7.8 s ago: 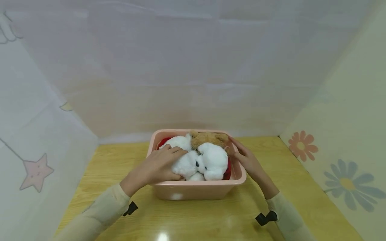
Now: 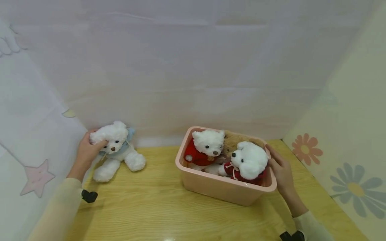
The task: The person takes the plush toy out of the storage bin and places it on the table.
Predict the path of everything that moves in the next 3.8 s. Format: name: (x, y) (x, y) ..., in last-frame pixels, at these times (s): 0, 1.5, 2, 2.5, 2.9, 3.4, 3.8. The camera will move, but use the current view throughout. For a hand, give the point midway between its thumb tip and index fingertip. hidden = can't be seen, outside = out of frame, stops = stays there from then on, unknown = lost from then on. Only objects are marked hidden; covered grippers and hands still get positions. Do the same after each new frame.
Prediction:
left hand: (105, 135) (183, 141) (211, 140) (220, 141) (216, 142) (215, 143) (215, 134)

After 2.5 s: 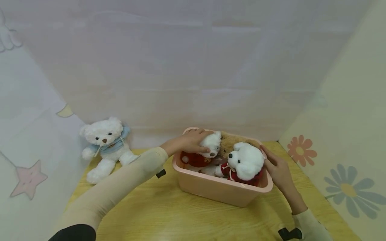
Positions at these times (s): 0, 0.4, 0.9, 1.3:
left hand: (217, 142) (213, 143) (212, 144) (212, 135)

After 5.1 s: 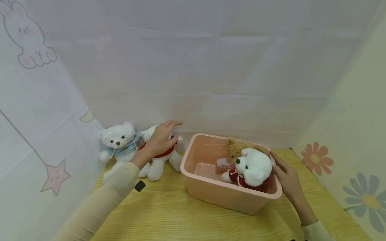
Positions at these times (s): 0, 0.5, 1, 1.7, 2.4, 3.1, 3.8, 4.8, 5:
pink plastic storage bin: (229, 175) (228, 176) (229, 176) (229, 175) (229, 174) (229, 174) (231, 175) (237, 178) (242, 178)
white plush dog in dark red hoodie: (250, 172) (250, 172) (253, 173) (255, 173) (250, 171) (247, 164) (248, 161) (225, 141) (217, 137)
left hand: (184, 129) (215, 141) (260, 163) (271, 171) (262, 165) (256, 154) (257, 148) (231, 121) (223, 118)
right hand: (277, 158) (277, 158) (277, 159) (277, 158) (276, 158) (278, 158) (279, 160) (286, 161) (289, 161)

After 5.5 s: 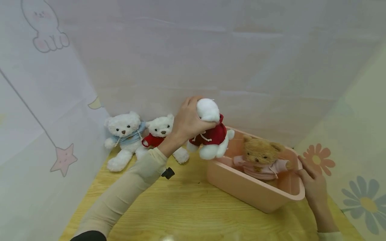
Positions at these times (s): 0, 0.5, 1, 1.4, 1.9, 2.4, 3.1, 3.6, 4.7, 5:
pink plastic storage bin: (254, 173) (266, 174) (273, 176) (273, 173) stops
white plush dog in dark red hoodie: (209, 130) (202, 132) (200, 137) (200, 141) stops
left hand: (215, 111) (208, 113) (204, 122) (202, 128) (206, 131) (202, 138) (201, 139) (199, 136) (260, 141) (282, 145)
right hand: (304, 163) (319, 169) (328, 173) (326, 171) (326, 172) (325, 171) (326, 172) (326, 172) (326, 170) (332, 166)

